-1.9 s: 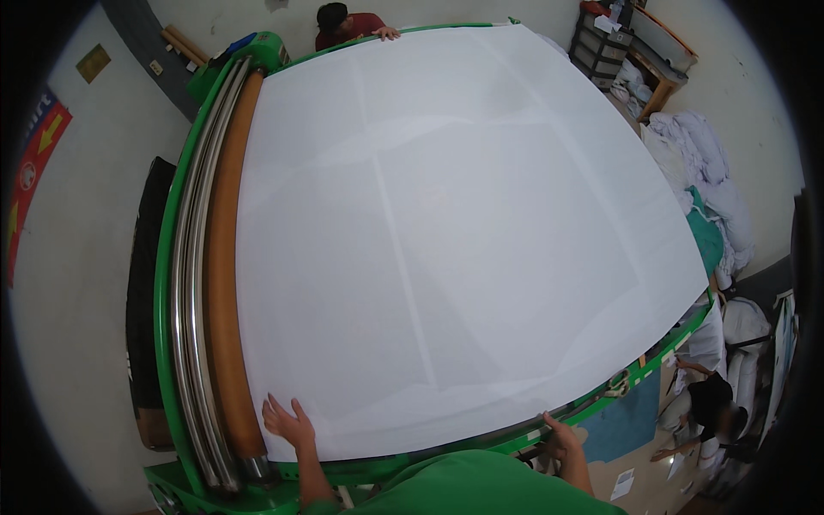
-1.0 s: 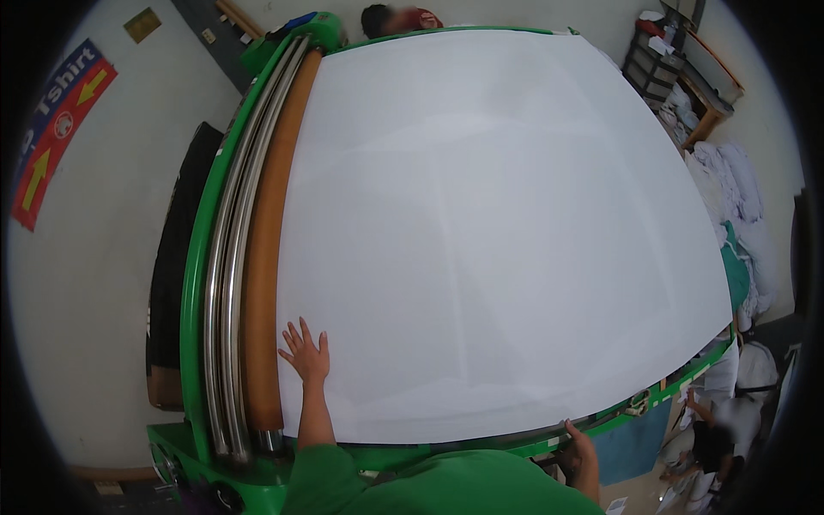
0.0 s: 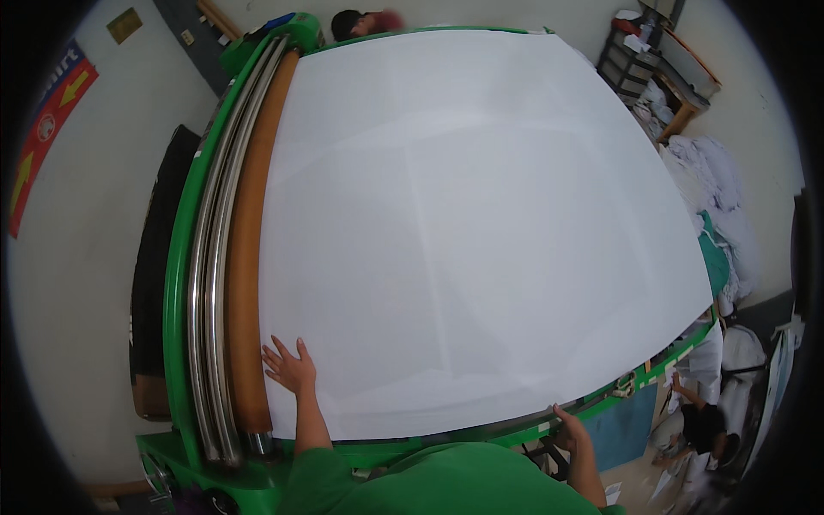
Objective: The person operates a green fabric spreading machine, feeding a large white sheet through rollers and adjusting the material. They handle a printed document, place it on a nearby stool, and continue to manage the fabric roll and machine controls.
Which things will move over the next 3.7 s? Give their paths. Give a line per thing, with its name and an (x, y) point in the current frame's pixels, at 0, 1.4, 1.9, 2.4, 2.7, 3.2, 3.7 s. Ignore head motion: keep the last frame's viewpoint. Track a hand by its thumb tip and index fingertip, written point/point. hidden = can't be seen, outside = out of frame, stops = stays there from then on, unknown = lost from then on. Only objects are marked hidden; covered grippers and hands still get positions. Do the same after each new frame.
left hand: (299, 342)/(271, 338) (395, 405)/(370, 385) (378, 399)/(358, 377) (397, 412)/(384, 385) (402, 415)/(383, 389) (397, 390)/(390, 382) (345, 363)/(337, 355)
right hand: (556, 407)/(551, 412) outside/(527, 512) (482, 472)/(498, 461) (491, 440)/(497, 433) (495, 437)/(501, 431) (500, 433)/(505, 428) (514, 435)/(521, 429)

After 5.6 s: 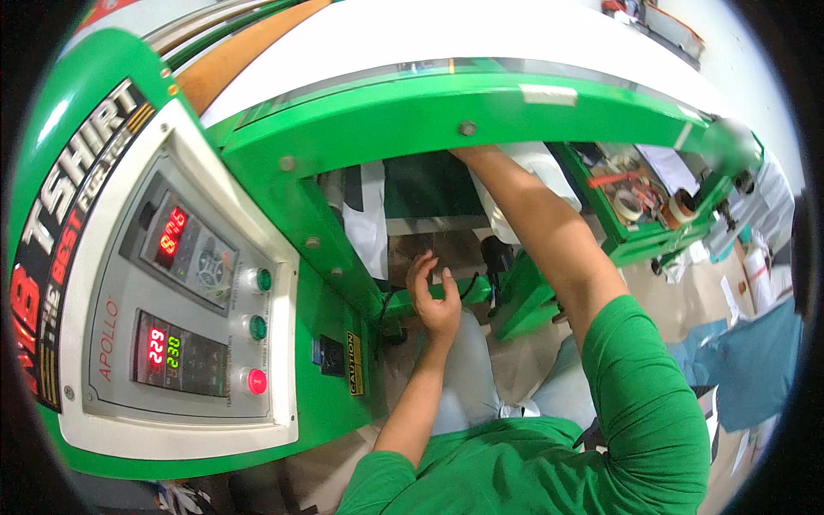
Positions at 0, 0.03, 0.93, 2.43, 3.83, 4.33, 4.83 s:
printed paper sheets: (690, 439) (690, 439) (690, 439) (675, 437) (695, 439) (697, 425) (695, 417)
left hand: (445, 272)/(435, 262) (445, 274)/(435, 263) (460, 267)/(438, 244) (645, 448)/(645, 445) (660, 444)/(683, 430) (683, 419)/(679, 417) (689, 366)/(693, 366)
right hand: (421, 98)/(421, 91) (423, 98)/(423, 90) (618, 405)/(626, 398) (691, 480)/(693, 484) (717, 461)/(727, 448) (698, 450)/(718, 432) (662, 454)/(685, 444)

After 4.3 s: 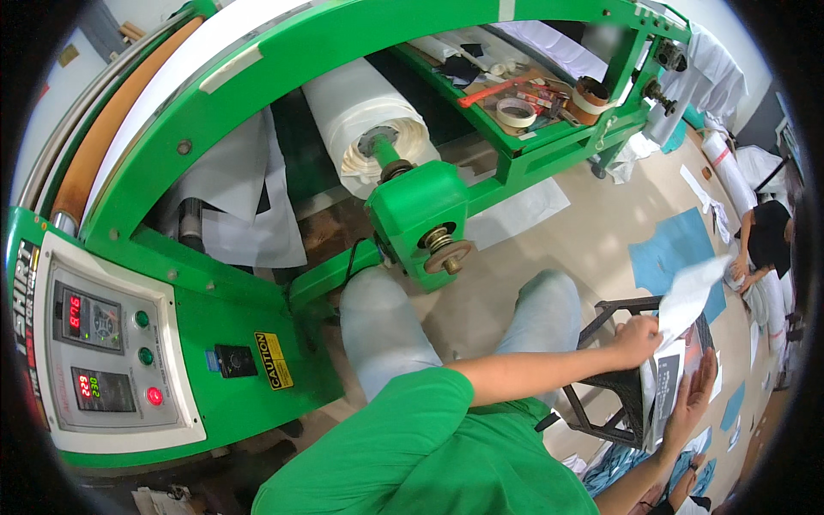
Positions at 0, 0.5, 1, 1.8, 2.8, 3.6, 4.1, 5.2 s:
printed paper sheets: (678, 348) (680, 342) (684, 353) (693, 382) (728, 403) (691, 392) (671, 363) (671, 363)
left hand: (660, 340)/(656, 336) (648, 279)/(656, 276) (651, 281)/(657, 286) (675, 353)/(694, 301) (696, 380)/(702, 367) (623, 357)/(637, 301) (332, 255)/(324, 222) (362, 142)/(346, 112)
right hand: (686, 378)/(710, 351) (643, 386)/(671, 369) (675, 416)/(687, 404) (676, 402)/(686, 391) (739, 378)/(742, 374) (681, 400)/(689, 388) (560, 330)/(561, 316) (416, 131)/(403, 96)

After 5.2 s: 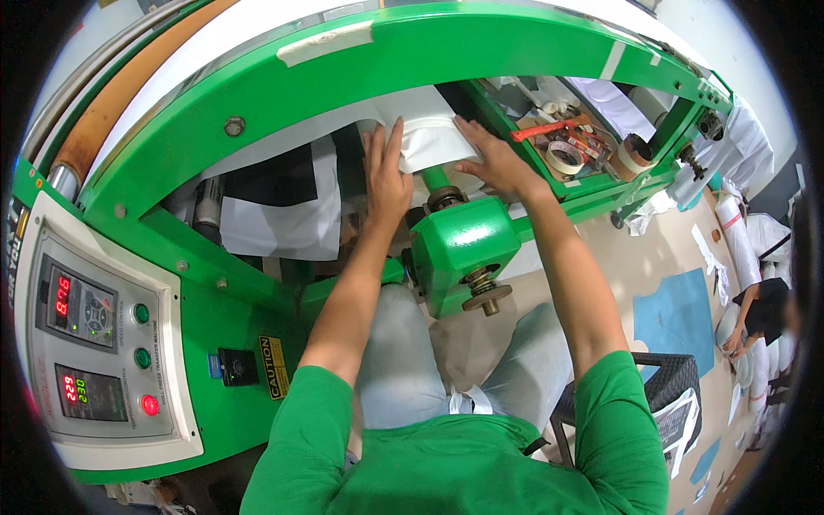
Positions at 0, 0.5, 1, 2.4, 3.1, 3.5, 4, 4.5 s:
white paper roll: (425, 135) (409, 143) (397, 147) (421, 145) (426, 155) (441, 159) (439, 155) (416, 141)
torn strip of white paper: hidden hidden hidden (489, 121) (512, 136) (482, 173) (447, 216) (379, 154)
left hand: (410, 156)/(402, 121) (390, 178)/(376, 153) (356, 193)/(384, 191) (413, 154)/(408, 121) (418, 196)/(415, 204) (424, 197)/(424, 205) (436, 201)/(430, 207) (359, 158)/(366, 149)
right hand: (467, 157)/(462, 118) (458, 165)/(451, 111) (425, 148)/(412, 142) (495, 116)/(497, 115) (477, 165)/(485, 160) (480, 208)/(487, 202) (481, 204)/(473, 207) (485, 190)/(490, 188)

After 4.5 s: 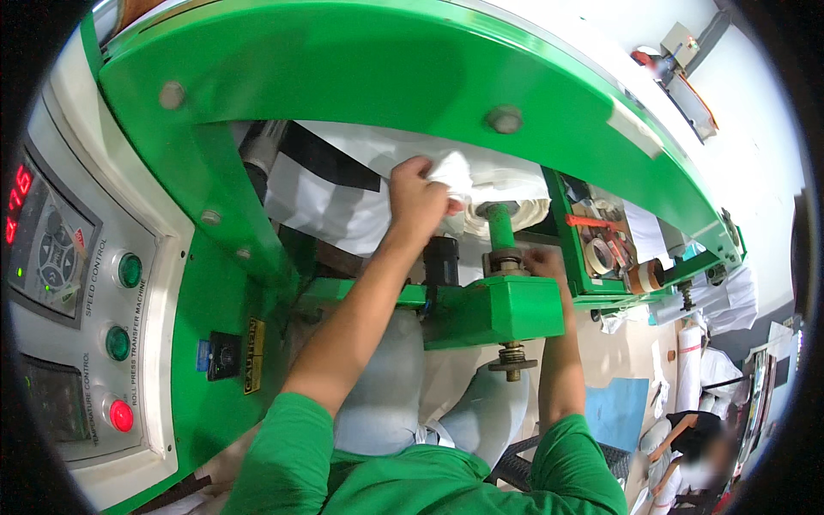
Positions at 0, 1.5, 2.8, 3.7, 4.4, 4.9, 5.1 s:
white paper roll: (505, 191) (503, 187) (512, 194) (512, 194) (512, 194) (498, 195) (481, 199)
masking tape roll: (600, 256) (600, 256) (600, 326) (508, 411) (632, 261) (596, 265) (596, 265)
torn strip of white paper: (451, 178) (517, 368) stops
strip of masking tape: hidden hidden hidden hidden (573, 455) (603, 206) hidden
left hand: (441, 177)/(451, 170) (498, 167)/(487, 123) (615, 376)/(619, 362) (514, 420)/(508, 418) (601, 284)/(637, 257) (548, 208)/(516, 154) (550, 223)/(532, 162)
right hand: (520, 253)/(522, 252) (584, 324)/(594, 311) (610, 351)/(610, 332) (518, 430)/(523, 419) (577, 454)/(595, 449) (604, 215)/(595, 204) (548, 130)/(542, 129)

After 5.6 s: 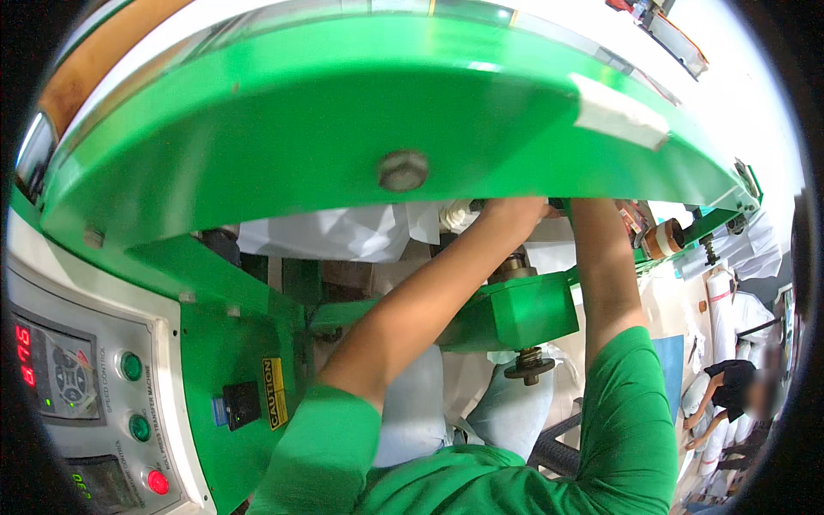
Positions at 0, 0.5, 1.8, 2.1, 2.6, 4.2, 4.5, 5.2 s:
white paper roll: (457, 216) (526, 202) stops
torn strip of white paper: (547, 358) (547, 358) (550, 355) (562, 344) (591, 339) (534, 328) stops
crumpled white paper piece: (656, 279) (656, 279) (656, 279) (656, 279) (656, 279) (654, 276) (655, 304) (637, 334)
left hand: (557, 214)/(541, 166) (543, 179)/(525, 151) (528, 474)/(537, 440) (522, 440)/(524, 425) (462, 373)/(452, 326) unknown
right hand: (521, 100)/(515, 100) (516, 135)/(505, 133) (523, 368)/(537, 353) (570, 350)/(577, 341) (603, 342)/(614, 334) (618, 283)/(618, 280) (613, 336)/(614, 351) (609, 344)/(605, 338)

